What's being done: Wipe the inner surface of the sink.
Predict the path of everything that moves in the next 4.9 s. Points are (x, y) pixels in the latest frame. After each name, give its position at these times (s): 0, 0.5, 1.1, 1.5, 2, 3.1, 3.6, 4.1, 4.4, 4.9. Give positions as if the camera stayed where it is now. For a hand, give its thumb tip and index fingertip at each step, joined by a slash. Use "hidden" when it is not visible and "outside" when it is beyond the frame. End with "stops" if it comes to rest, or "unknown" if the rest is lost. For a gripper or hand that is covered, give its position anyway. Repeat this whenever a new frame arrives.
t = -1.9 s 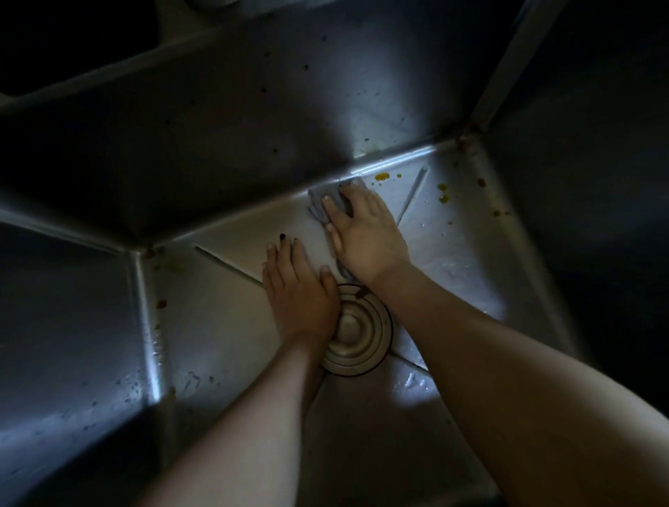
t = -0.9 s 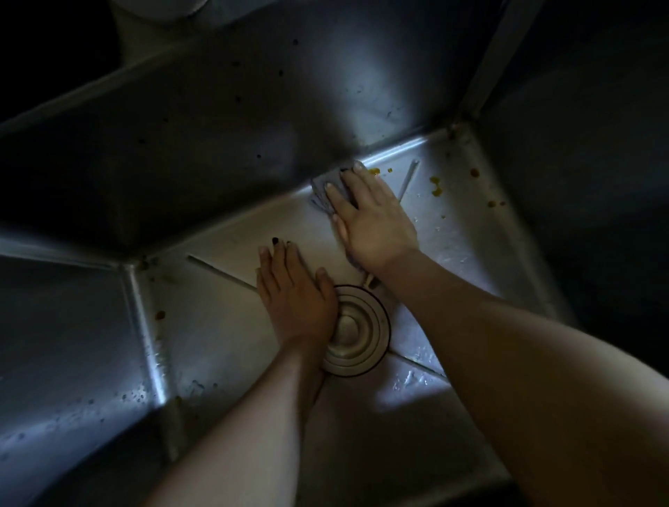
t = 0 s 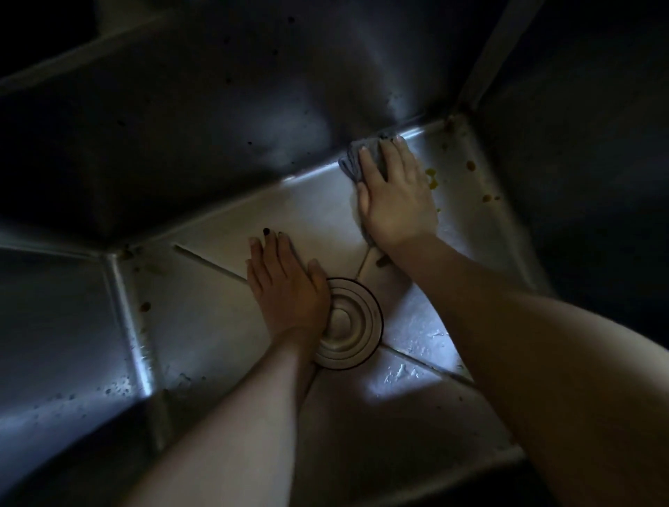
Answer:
gray cleaning cloth: (374, 171) (397, 251) (391, 179) (380, 264) (375, 190) (388, 216) (434, 256) (433, 173) (430, 150) (451, 237)
left hand: (310, 260)/(275, 234) (314, 257)/(276, 236) (315, 258)/(277, 235) (314, 258)/(276, 235) (315, 258)/(277, 235) (320, 261)/(277, 235) (346, 244)/(315, 216) (376, 229)/(347, 203) stops
right hand: (363, 181)/(368, 145) (382, 269)/(388, 238) (382, 191)/(385, 157) (369, 284)/(366, 257) (369, 201)/(364, 168) (376, 231)/(378, 199) (417, 260)/(427, 226) (422, 173)/(428, 140) (424, 148)/(429, 115) (436, 263)/(446, 224)

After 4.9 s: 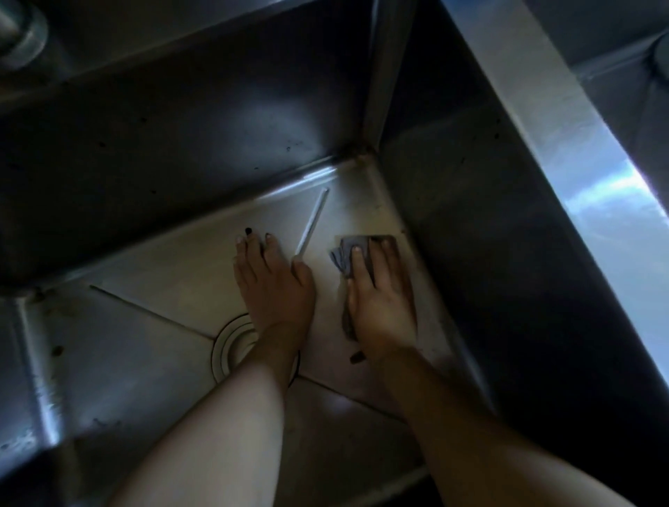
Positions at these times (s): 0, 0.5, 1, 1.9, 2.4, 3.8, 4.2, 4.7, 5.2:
gray cleaning cloth: (366, 268) (346, 196) (362, 247) (345, 194) (371, 272) (386, 325) (383, 318) (383, 271) (378, 316)
left hand: (294, 263)/(265, 239) (295, 262)/(265, 236) (294, 264)/(266, 241) (299, 257)/(265, 235) (309, 262)/(265, 233) (332, 295)/(310, 241) stops
right hand: (354, 293)/(361, 256) (340, 201)/(341, 171) (349, 263)/(355, 227) (335, 199)/(339, 165) (353, 281)/(370, 246) (366, 326)/(405, 307) (360, 317)/(397, 297) (363, 277)/(394, 250) (354, 315)/(387, 293)

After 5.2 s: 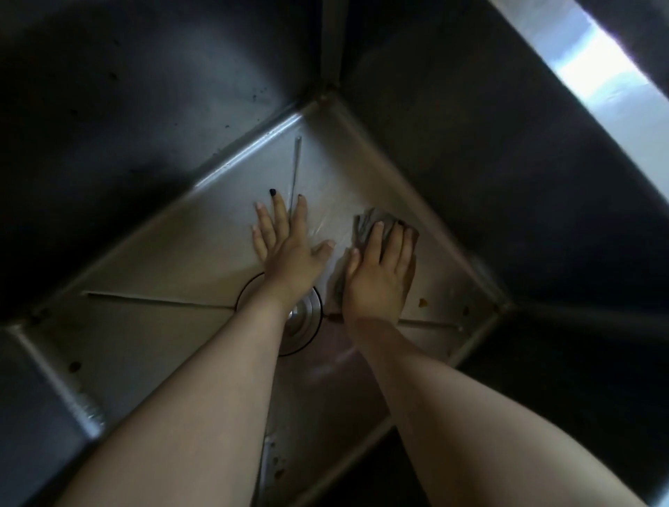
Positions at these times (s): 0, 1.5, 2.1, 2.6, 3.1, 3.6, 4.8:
gray cleaning cloth: (380, 243) (407, 309) (450, 298) (428, 331) (453, 291) (431, 274) (406, 278)
left hand: (329, 239)/(297, 192) (368, 263)/(348, 214) (367, 264)/(348, 214) (368, 265)/(349, 214) (368, 264)/(349, 213) (369, 265)/(350, 214) (360, 263)/(349, 214)
right hand: (358, 248)/(383, 220) (390, 307)/(428, 296) (445, 296)/(482, 290) (417, 334)/(452, 319) (449, 289)/(481, 280) (424, 277)/(450, 251) (390, 289)/(405, 254)

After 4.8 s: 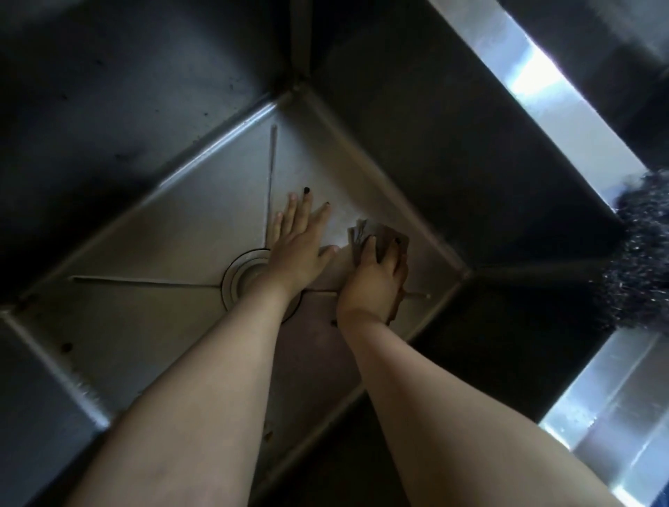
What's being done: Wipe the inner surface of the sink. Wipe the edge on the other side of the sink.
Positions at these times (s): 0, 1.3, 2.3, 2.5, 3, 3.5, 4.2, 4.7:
gray cleaning cloth: (378, 253) (426, 226) (390, 341) (377, 341) (341, 370) (329, 378) (301, 396) (306, 382)
left hand: (336, 241)/(325, 197) (269, 395)/(189, 364) outside outside outside outside outside outside
right hand: (365, 263)/(376, 232) (414, 199)/(403, 171) (359, 364)/(318, 340) (362, 367)/(325, 358) (351, 379)/(317, 378) (361, 371)/(332, 393) (331, 401)/(301, 411) (335, 392)/(299, 395)

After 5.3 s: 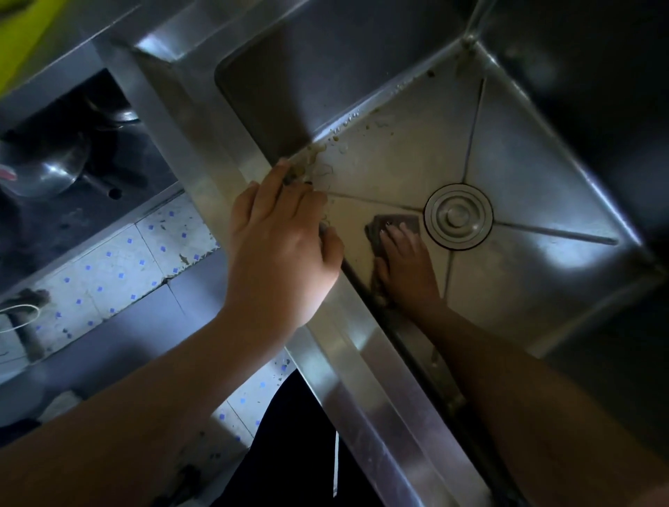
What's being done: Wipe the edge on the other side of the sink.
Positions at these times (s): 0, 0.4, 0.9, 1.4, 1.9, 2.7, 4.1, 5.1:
gray cleaning cloth: (391, 240) (399, 247) (394, 207) (387, 237) (386, 212) (391, 259) (317, 164) (321, 191)
left hand: (316, 228)/(312, 207) (316, 225)/(311, 205) (316, 224)/(311, 206) (318, 225)/(312, 206) (318, 228)/(312, 209) (321, 202)/(328, 190) (253, 93)/(249, 55) (254, 94)/(250, 62)
right hand: (379, 259)/(384, 231) (389, 263)/(394, 237) (378, 219)/(387, 190) (371, 255)/(380, 221) (367, 233)/(378, 195) (389, 256)/(387, 244) (302, 186)/(298, 164) (316, 211)/(310, 192)

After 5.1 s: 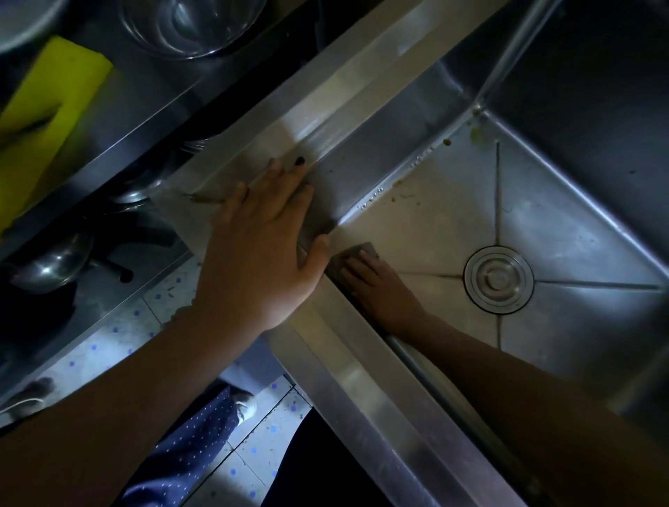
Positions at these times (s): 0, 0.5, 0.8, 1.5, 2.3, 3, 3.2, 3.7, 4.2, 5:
gray cleaning cloth: (355, 268) (346, 242) (378, 236) (362, 236) (410, 276) (429, 292) (418, 280) (391, 230) (382, 212) (392, 208)
left hand: (324, 231)/(304, 186) (320, 232)/(305, 187) (319, 233)/(306, 187) (317, 233)/(303, 186) (318, 236)/(312, 186) (319, 222)/(322, 169) (312, 170)/(324, 109) (373, 95)/(405, 49) (433, 56)/(469, 18) (441, 45)/(467, 18)
right hand: (353, 289)/(343, 268) (337, 264)/(326, 242) (368, 250)/(368, 221) (349, 257)/(351, 225) (409, 282)/(406, 254) (422, 276)/(430, 251) (411, 265)/(425, 241) (394, 212)/(407, 196) (387, 197)/(401, 187) (364, 209)/(394, 194)

